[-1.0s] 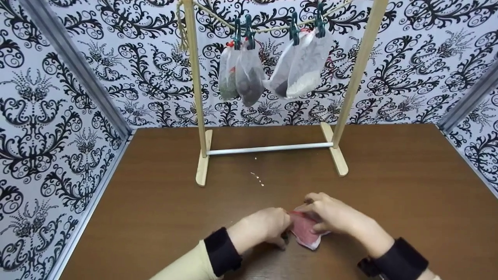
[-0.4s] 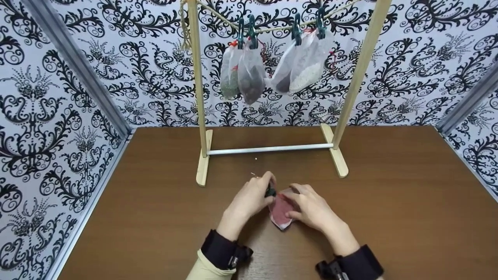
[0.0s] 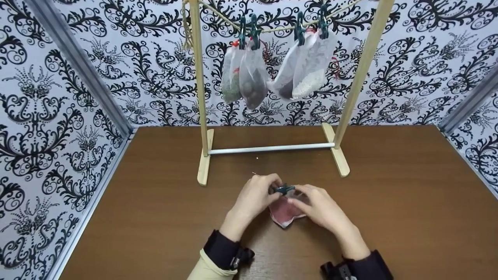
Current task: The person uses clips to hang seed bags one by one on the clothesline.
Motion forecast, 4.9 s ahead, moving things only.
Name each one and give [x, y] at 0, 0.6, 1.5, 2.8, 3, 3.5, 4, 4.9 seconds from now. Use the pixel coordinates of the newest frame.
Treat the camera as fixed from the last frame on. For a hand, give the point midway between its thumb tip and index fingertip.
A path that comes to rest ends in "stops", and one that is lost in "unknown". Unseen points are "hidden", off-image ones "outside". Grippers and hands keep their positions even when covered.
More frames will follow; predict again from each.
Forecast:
white mesh bag of red seeds: [286, 210] [292, 210] [287, 212] [277, 190] [268, 177] [226, 120] [207, 66] [224, 54]
dark green plastic clip: [284, 189] [294, 190] [306, 197] [304, 178] [302, 161] [282, 90] [250, 25] [236, 19]
left hand: [282, 192] [291, 194] [288, 204] [279, 178] [266, 165] [218, 106] [198, 47] [225, 36]
right hand: [290, 198] [303, 192] [311, 198] [316, 177] [313, 161] [292, 94] [263, 27] [237, 16]

